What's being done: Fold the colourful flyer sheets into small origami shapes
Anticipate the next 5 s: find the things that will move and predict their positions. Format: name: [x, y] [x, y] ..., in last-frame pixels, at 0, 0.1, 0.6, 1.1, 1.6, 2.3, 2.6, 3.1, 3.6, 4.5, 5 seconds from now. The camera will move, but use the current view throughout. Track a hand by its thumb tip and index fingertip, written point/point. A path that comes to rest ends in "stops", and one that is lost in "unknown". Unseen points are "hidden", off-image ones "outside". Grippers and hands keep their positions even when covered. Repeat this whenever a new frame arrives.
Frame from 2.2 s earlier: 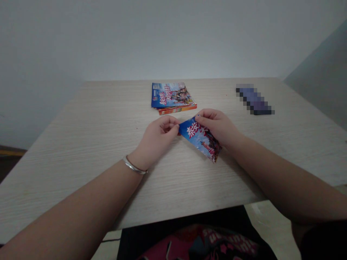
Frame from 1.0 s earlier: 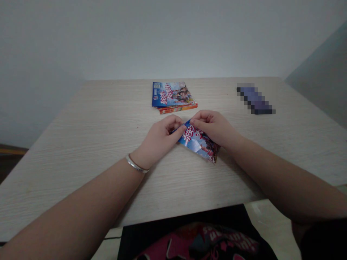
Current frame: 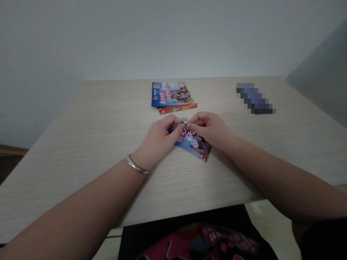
folded colourful flyer sheet: [192, 141] [192, 142] [192, 144] [191, 142] [190, 141] [192, 142] [194, 140] [198, 147] [206, 140] [192, 135] [188, 132]
left hand: [182, 127]/[179, 133] [183, 126]/[179, 134] [182, 126]/[181, 132] [179, 124]/[176, 131] [177, 124]/[175, 130] [178, 124]/[176, 130] [182, 124]/[181, 127] [186, 129]/[182, 136] [181, 129]/[177, 137] [181, 125]/[179, 115] [170, 125]/[167, 122]
right hand: [186, 126]/[190, 129] [186, 127]/[190, 129] [184, 130]/[189, 131] [186, 130]/[193, 133] [190, 130]/[195, 131] [189, 130]/[195, 130] [186, 126]/[195, 129] [188, 124]/[194, 127] [200, 117]/[207, 121] [193, 117]/[194, 116] [198, 126]/[201, 123]

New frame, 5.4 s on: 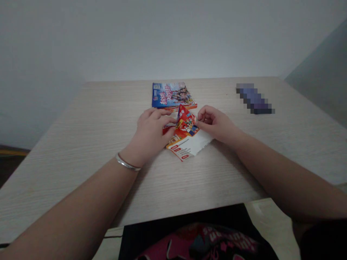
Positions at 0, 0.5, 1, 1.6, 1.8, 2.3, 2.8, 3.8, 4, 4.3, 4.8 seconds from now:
folded colourful flyer sheet: [186, 134] [187, 136] [184, 126] [187, 129] [188, 128] [188, 131] [187, 125] [187, 132] stops
left hand: [174, 128]/[176, 123] [177, 133]/[178, 128] [189, 151]/[188, 126] [181, 121]/[177, 118] [185, 131]/[180, 122] [181, 137]/[184, 131] [180, 137]/[181, 135] [182, 142]/[186, 138] [181, 142]/[184, 137] [181, 138]/[183, 132] [179, 137]/[181, 132]
right hand: [194, 124]/[200, 121] [201, 126]/[188, 121] [202, 120]/[197, 120] [196, 135]/[188, 119] [197, 132]/[192, 115] [197, 135]/[199, 122] [196, 126]/[194, 113] [192, 134]/[193, 129] [193, 142]/[188, 132] [197, 145]/[190, 132] [198, 144]/[191, 136]

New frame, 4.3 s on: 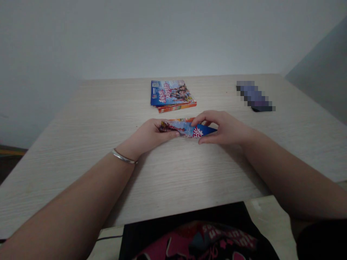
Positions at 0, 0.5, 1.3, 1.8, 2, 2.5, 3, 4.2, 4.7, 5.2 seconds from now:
folded colourful flyer sheet: [187, 129] [186, 129] [185, 126] [184, 127] [185, 129] [184, 131] [182, 123] [183, 120] [185, 121] [184, 127]
left hand: [181, 135]/[183, 129] [178, 134]/[181, 128] [179, 136]/[181, 133] [183, 135]/[182, 125] [183, 137]/[183, 126] [182, 138]/[183, 127] [181, 136]/[178, 119] [179, 133]/[181, 127] [184, 134]/[181, 115] [181, 131]/[177, 113]
right hand: [197, 142]/[191, 129] [199, 140]/[192, 133] [194, 137]/[189, 133] [191, 135]/[188, 130] [191, 135]/[188, 130] [191, 136]/[190, 131] [191, 135]/[189, 133] [194, 130]/[194, 127] [194, 125]/[193, 114] [188, 134]/[186, 126]

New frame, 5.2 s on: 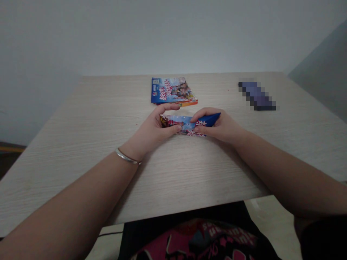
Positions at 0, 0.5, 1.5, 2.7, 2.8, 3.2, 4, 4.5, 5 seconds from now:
folded colourful flyer sheet: [188, 124] [187, 123] [189, 124] [189, 126] [189, 126] [191, 130] [189, 123] [191, 119] [187, 105]
left hand: [184, 129]/[179, 110] [184, 128]/[178, 109] [180, 130]/[184, 122] [187, 132]/[186, 128] [188, 131]/[185, 127] [190, 137]/[196, 125] [191, 134]/[202, 131] [186, 125]/[188, 124] [182, 120]/[182, 120]
right hand: [192, 132]/[189, 123] [190, 134]/[189, 128] [199, 134]/[197, 133] [190, 135]/[190, 128] [190, 135]/[190, 129] [191, 143]/[191, 132] [190, 143]/[193, 139] [191, 132]/[190, 112] [193, 120]/[190, 116]

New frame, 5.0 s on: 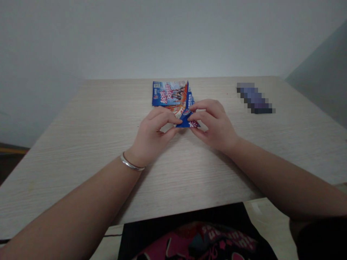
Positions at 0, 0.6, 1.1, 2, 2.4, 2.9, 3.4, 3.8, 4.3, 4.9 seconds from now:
folded colourful flyer sheet: [185, 112] [184, 123] [184, 128] [184, 130] [184, 142] [182, 145] [182, 144] [185, 142] [187, 137] [181, 140]
left hand: [180, 126]/[180, 126] [169, 114]/[167, 98] [182, 128]/[179, 116] [182, 122]/[182, 119] [180, 120]/[185, 125] [182, 123]/[178, 125] [180, 119]/[184, 116] [182, 121]/[185, 112] [185, 129]/[181, 113] [174, 127]/[173, 120]
right hand: [191, 126]/[187, 123] [200, 118]/[202, 113] [198, 119]/[199, 117] [194, 121]/[194, 119] [189, 126]/[187, 125] [183, 130]/[184, 128] [186, 126]/[184, 120] [189, 125]/[191, 117] [201, 113]/[191, 111] [190, 122]/[190, 122]

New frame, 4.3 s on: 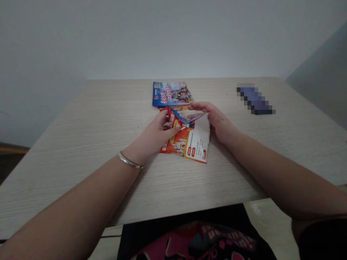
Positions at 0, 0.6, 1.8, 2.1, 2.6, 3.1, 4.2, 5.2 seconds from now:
folded colourful flyer sheet: [187, 136] [181, 140] [183, 141] [184, 143] [182, 141] [179, 145] [179, 137] [179, 144]
left hand: [184, 129]/[180, 113] [174, 127]/[173, 120] [178, 128]/[179, 118] [179, 129]/[181, 119] [182, 130]/[185, 120] [187, 138]/[189, 130] [180, 118]/[183, 127] [185, 126]/[179, 129]
right hand: [200, 113]/[191, 110] [189, 121]/[190, 121] [190, 128]/[184, 121] [191, 128]/[188, 128] [191, 127]/[190, 128] [189, 131]/[189, 130] [189, 128]/[190, 126] [184, 131]/[184, 123]

